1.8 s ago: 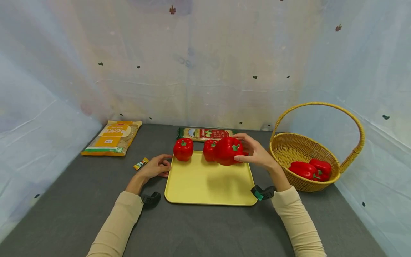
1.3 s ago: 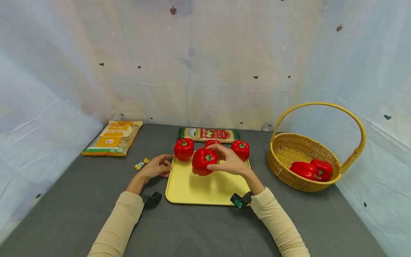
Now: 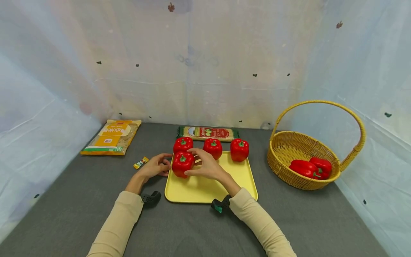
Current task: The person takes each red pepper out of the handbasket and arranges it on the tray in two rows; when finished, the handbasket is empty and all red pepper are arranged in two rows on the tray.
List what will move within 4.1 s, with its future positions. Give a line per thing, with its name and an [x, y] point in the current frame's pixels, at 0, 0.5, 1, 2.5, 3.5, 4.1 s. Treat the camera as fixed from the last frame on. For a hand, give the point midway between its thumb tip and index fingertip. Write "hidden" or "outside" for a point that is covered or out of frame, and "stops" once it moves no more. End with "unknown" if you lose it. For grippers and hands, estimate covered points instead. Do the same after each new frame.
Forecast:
right hand: [183, 163] [181, 163] [180, 164] [234, 150] [297, 144] [308, 145]

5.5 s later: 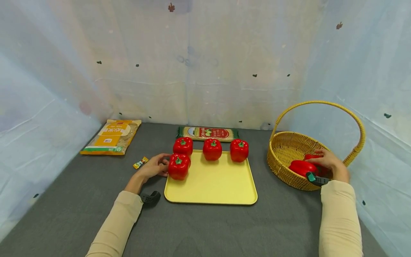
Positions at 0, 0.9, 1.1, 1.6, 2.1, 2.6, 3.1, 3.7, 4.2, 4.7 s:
red bell pepper: [316, 161] [311, 150] [308, 146] [291, 138] [262, 145] [233, 156] [218, 165] [214, 166] stops
right hand: [311, 156] [312, 146] [308, 142] [292, 134] [260, 141] [228, 152] [214, 162] [211, 165] [211, 164] [221, 158]

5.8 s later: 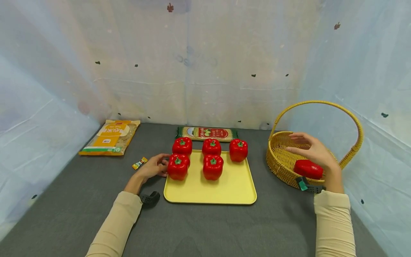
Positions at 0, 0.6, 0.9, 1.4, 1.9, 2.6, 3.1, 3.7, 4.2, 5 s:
red bell pepper: [308, 169] [308, 169] [308, 169] [307, 168] [307, 165] [300, 146] [275, 144] [246, 162] [242, 167] [240, 167]
right hand: [288, 143] [300, 150] [301, 156] [301, 165] [305, 160] [301, 143] [276, 142] [242, 162] [237, 166] [237, 167]

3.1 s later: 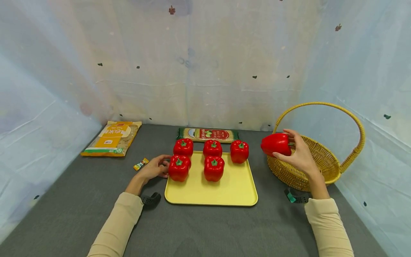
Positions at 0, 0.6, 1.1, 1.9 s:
red bell pepper: [276, 145] [247, 164] [243, 168] [241, 168]
right hand: [277, 143] [243, 163] [238, 168] [238, 169]

